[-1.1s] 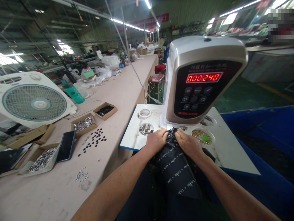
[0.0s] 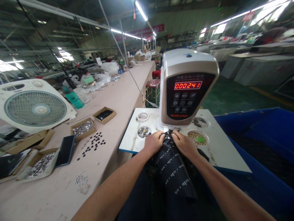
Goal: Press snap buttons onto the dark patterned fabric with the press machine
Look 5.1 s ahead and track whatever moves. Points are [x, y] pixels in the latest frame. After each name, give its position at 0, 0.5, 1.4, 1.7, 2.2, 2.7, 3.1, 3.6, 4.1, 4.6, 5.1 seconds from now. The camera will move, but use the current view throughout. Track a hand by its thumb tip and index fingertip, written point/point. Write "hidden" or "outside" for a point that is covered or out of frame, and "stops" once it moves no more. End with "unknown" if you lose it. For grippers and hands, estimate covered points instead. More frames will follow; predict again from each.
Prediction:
dark patterned fabric piece: [173, 166] [173, 176] outside outside outside outside outside outside outside outside outside
left hand: [164, 135]/[165, 135] [164, 142]/[165, 142] outside outside outside outside outside outside outside outside outside
right hand: [174, 134]/[172, 133] [176, 142]/[171, 141] [147, 206]/[141, 198] [141, 215]/[136, 205] outside/[132, 213] outside/[131, 219] outside outside outside outside outside

